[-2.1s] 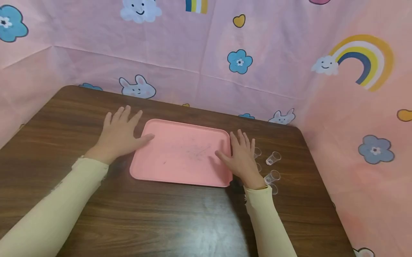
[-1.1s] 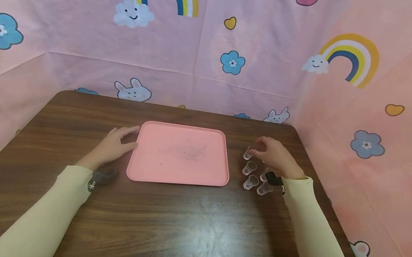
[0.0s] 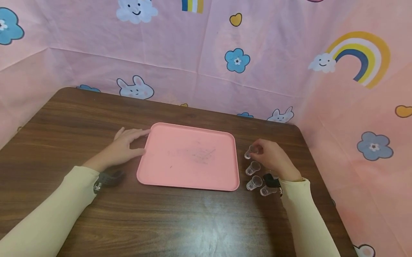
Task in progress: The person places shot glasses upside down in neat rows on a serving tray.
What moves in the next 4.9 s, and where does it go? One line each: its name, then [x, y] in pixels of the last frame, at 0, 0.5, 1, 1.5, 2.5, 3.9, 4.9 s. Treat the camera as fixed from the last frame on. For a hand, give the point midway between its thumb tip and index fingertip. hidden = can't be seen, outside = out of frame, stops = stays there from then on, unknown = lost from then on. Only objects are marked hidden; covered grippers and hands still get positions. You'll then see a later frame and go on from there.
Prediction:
clear shot glass: [250, 152] [237, 145] [229, 140] [224, 147] [231, 144] [226, 151] [225, 153]
right hand: [244, 152] [230, 145] [221, 141] [212, 148] [221, 145] [217, 151] [254, 139]

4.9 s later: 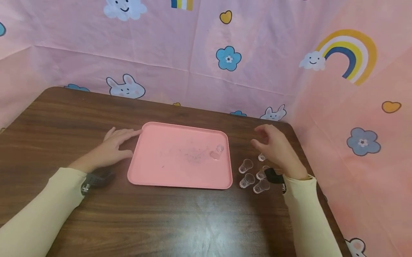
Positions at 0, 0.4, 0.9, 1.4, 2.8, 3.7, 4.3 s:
clear shot glass: [263, 156] [266, 154] [266, 153] [258, 146] [225, 144] [226, 146] [227, 152]
right hand: [246, 137] [261, 148] [258, 154] [251, 146] [217, 141] [212, 147] [211, 150]

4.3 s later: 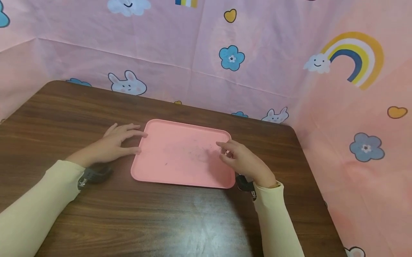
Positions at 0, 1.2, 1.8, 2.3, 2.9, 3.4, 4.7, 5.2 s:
clear shot glass: [227, 152] [228, 146] [225, 156] [222, 162] stops
clear shot glass: [244, 169] [244, 169] [244, 169] [244, 169] [244, 169] [246, 168] [245, 156] [239, 142]
right hand: [211, 150] [219, 148] [217, 157] [216, 161] [237, 149] [240, 164] [237, 154] [232, 140]

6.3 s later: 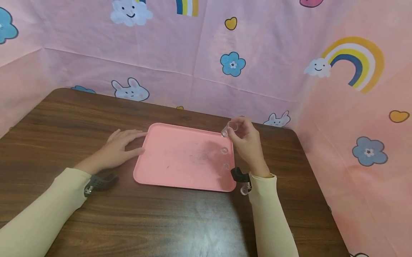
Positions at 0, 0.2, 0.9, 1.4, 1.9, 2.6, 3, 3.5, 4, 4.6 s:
clear shot glass: [229, 129] [228, 135] [234, 130] [231, 132] [234, 132] [226, 137] [224, 139] [221, 141] stops
right hand: [223, 126] [219, 127] [222, 127] [223, 131] [228, 130] [220, 133] [217, 135] [232, 136] [262, 167] [262, 179]

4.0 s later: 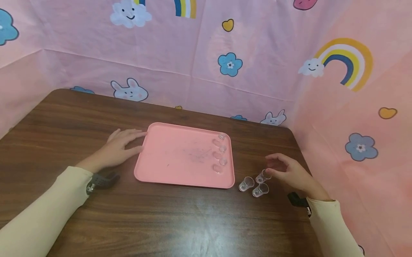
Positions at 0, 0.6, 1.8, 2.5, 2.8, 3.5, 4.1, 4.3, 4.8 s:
clear shot glass: [263, 176] [263, 176] [257, 169] [247, 155] [243, 149] [215, 140] [182, 144] [178, 148] [186, 145]
right hand: [259, 164] [259, 175] [250, 170] [241, 155] [237, 149] [207, 143] [173, 146] [169, 149] [174, 147]

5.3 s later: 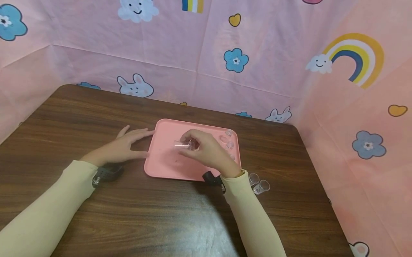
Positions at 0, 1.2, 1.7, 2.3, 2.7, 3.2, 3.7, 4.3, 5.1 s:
clear shot glass: [184, 145] [178, 146] [175, 151] [173, 156] stops
clear shot glass: [253, 179] [253, 179] [253, 179] [253, 179] [253, 179] [253, 179] [254, 180] [255, 170] [256, 154]
right hand: [174, 148] [173, 146] [168, 148] [165, 153] [185, 150] [244, 165] [245, 179] [246, 170] [250, 153]

